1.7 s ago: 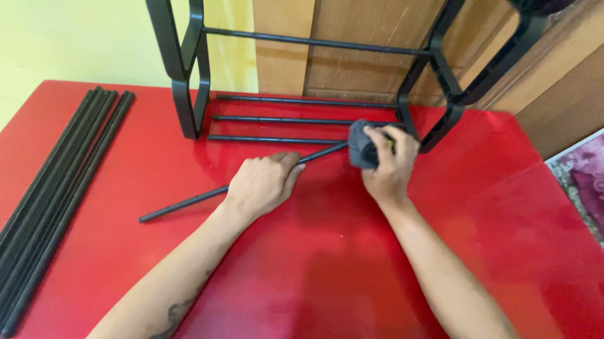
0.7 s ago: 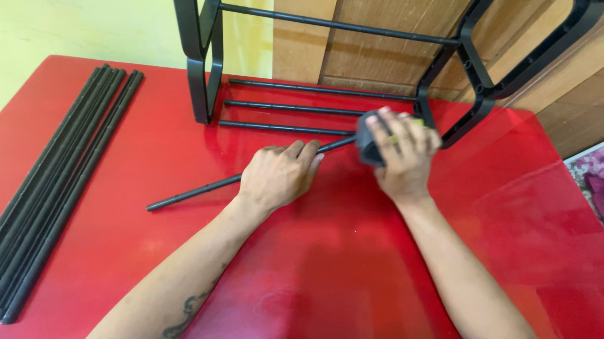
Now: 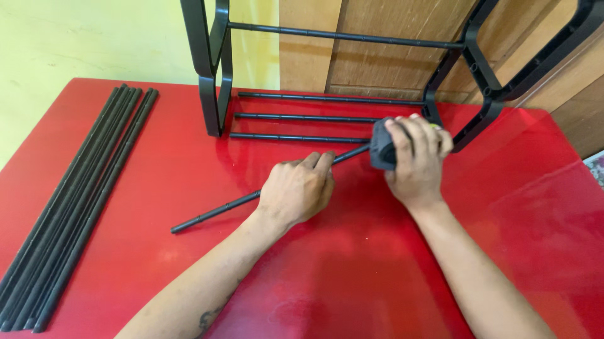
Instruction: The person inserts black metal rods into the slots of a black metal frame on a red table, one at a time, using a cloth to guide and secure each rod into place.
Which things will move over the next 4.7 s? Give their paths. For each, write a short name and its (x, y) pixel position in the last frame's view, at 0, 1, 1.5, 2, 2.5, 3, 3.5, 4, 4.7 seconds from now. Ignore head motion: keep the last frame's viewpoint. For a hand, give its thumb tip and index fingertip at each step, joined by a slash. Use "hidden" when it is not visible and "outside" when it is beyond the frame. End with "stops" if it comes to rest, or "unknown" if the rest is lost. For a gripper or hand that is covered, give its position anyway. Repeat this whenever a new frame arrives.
black metal rod: (301, 177) (296, 182) (322, 168) (344, 162) (357, 161) (355, 161) (356, 161) (376, 159) (393, 150)
gray and yellow cloth: (390, 143) (404, 146) (395, 143) (419, 136) (487, 120) (486, 122) (454, 128) (421, 138) (463, 124)
left hand: (328, 174)/(327, 157) (327, 174)/(335, 160) (323, 181)/(356, 146) (333, 180)/(367, 143) (340, 178)/(368, 147) (347, 173)/(361, 146) (349, 171)/(352, 157) (354, 176)/(352, 160) (347, 169)/(343, 163)
right hand: (388, 156)/(384, 125) (402, 142)/(407, 125) (427, 120)/(400, 118) (468, 91)/(441, 108) (548, 84)/(507, 98) (546, 84)/(502, 97) (502, 92)/(471, 102) (456, 101)/(433, 110) (506, 87)/(479, 98)

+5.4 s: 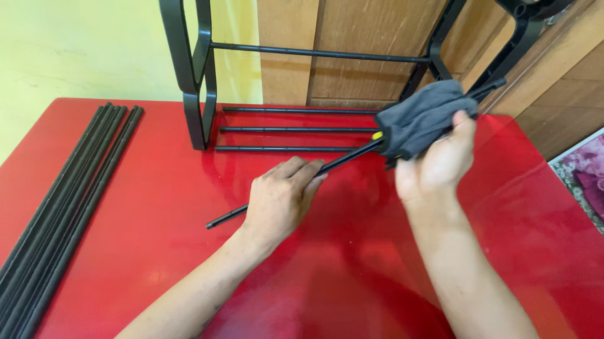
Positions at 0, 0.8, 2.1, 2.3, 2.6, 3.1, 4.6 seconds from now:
black metal rod: (354, 154) (393, 140) (325, 70) (396, 89) (415, 110) (354, 133) (388, 117)
gray and yellow cloth: (424, 120) (420, 124) (414, 122) (339, 156) (392, 133) (340, 158) (382, 131)
left hand: (324, 176)/(320, 164) (331, 181)/(330, 155) (284, 129)/(296, 141) (324, 158)/(323, 177) (330, 172)/(319, 194) (317, 162)/(299, 194) (314, 162)/(299, 167)
right hand: (461, 113)/(437, 92) (449, 103)/(425, 98) (425, 119)/(417, 95) (362, 140)/(338, 131) (423, 99)/(399, 99) (359, 131)/(341, 123) (402, 109)/(384, 105)

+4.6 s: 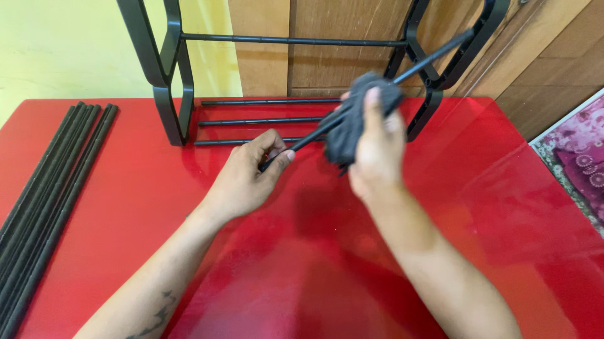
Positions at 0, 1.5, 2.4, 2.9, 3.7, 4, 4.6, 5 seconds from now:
black metal rod: (363, 104) (295, 147) (286, 147) (295, 164) (272, 169) (264, 169) (277, 149) (262, 166)
gray and yellow cloth: (359, 119) (398, 111) (355, 125) (355, 132) (374, 123) (366, 129) (399, 108) (352, 129)
left hand: (291, 153)/(277, 159) (286, 155)/(283, 148) (295, 157)/(290, 136) (303, 164)/(286, 173) (289, 171)/(315, 138) (286, 168)/(309, 154) (266, 162)/(299, 135) (275, 159)/(302, 142)
right hand: (377, 95)/(360, 92) (428, 87)/(402, 82) (388, 101)/(363, 97) (392, 109)/(369, 102) (407, 101)/(381, 97) (402, 104)/(378, 100) (427, 83)/(406, 80) (371, 103)/(359, 99)

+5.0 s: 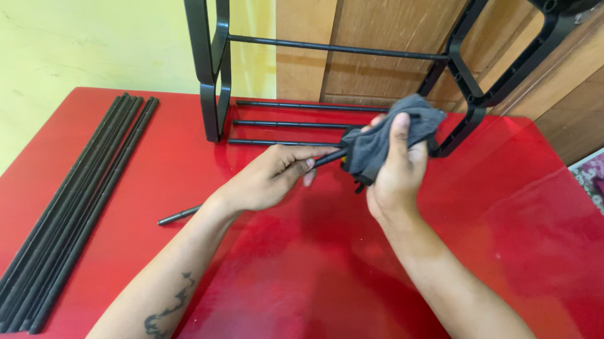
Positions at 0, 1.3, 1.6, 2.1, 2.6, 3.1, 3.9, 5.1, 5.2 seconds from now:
black metal rod: (294, 169) (312, 174) (299, 167) (284, 170) (267, 187) (258, 194) (271, 186) (288, 177) (286, 180)
gray and yellow cloth: (389, 138) (393, 140) (507, 106) (349, 149) (357, 150) (344, 163) (379, 147) (407, 137) (382, 145)
left hand: (308, 163)/(336, 149) (323, 166)/(338, 170) (312, 158)/(328, 166) (315, 160)/(320, 160) (316, 169)/(315, 176) (313, 171)/(309, 182) (315, 165)/(308, 178) (319, 168)/(329, 150) (322, 167)/(331, 148)
right hand: (412, 113)/(398, 109) (424, 115)/(405, 113) (540, 86)/(526, 75) (349, 156)/(346, 136) (336, 167)/(348, 146) (340, 172)/(333, 145) (376, 156)/(381, 126) (400, 150)/(415, 126) (384, 150)/(391, 132)

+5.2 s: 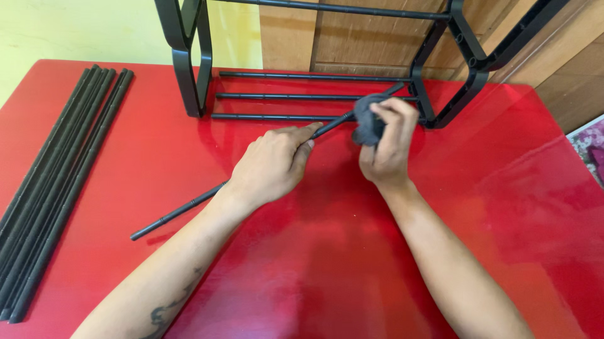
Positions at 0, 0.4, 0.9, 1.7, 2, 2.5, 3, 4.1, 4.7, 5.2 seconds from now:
gray and yellow cloth: (373, 119) (377, 116) (372, 121) (392, 112) (359, 128) (353, 130) (361, 126) (403, 109) (377, 116) (376, 115)
left hand: (309, 144)/(318, 123) (305, 143)/(309, 124) (306, 142)/(311, 125) (307, 141)/(307, 130) (309, 141)/(308, 129) (307, 143)/(300, 133) (309, 145)/(298, 140) (307, 152)/(307, 128) (302, 149)/(311, 126) (301, 152)/(303, 135)
right hand: (375, 125)/(383, 105) (377, 126)/(385, 104) (377, 128)/(376, 109) (390, 126)/(392, 104) (360, 133)/(360, 120) (352, 139)/(353, 121) (359, 132)/(363, 117) (393, 119)/(406, 96) (374, 128)/(379, 106) (371, 131)/(379, 105)

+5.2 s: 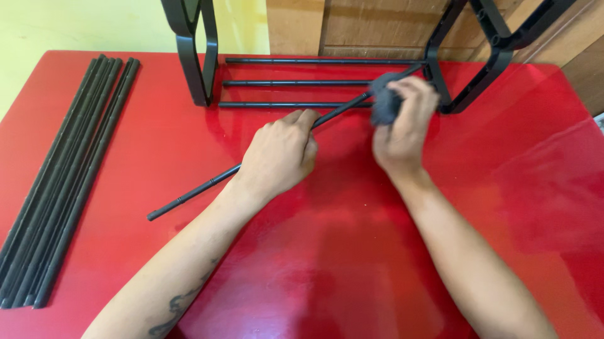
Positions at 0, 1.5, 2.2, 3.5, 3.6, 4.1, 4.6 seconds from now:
black metal rod: (287, 140) (311, 131) (302, 140) (346, 130) (335, 137) (343, 139) (361, 135)
gray and yellow cloth: (389, 98) (365, 113) (395, 102) (459, 95) (435, 103) (450, 98) (450, 100)
left hand: (309, 138)/(312, 120) (318, 133)/(323, 113) (314, 144)/(320, 122) (317, 148)/(344, 118) (319, 150)/(347, 119) (322, 155)/(348, 122) (329, 154)/(340, 123)
right hand: (383, 115)/(392, 87) (363, 119)/(374, 99) (394, 101)/(408, 89) (509, 80)/(473, 73) (484, 88)/(453, 81) (498, 76)/(463, 74) (490, 80)/(459, 80)

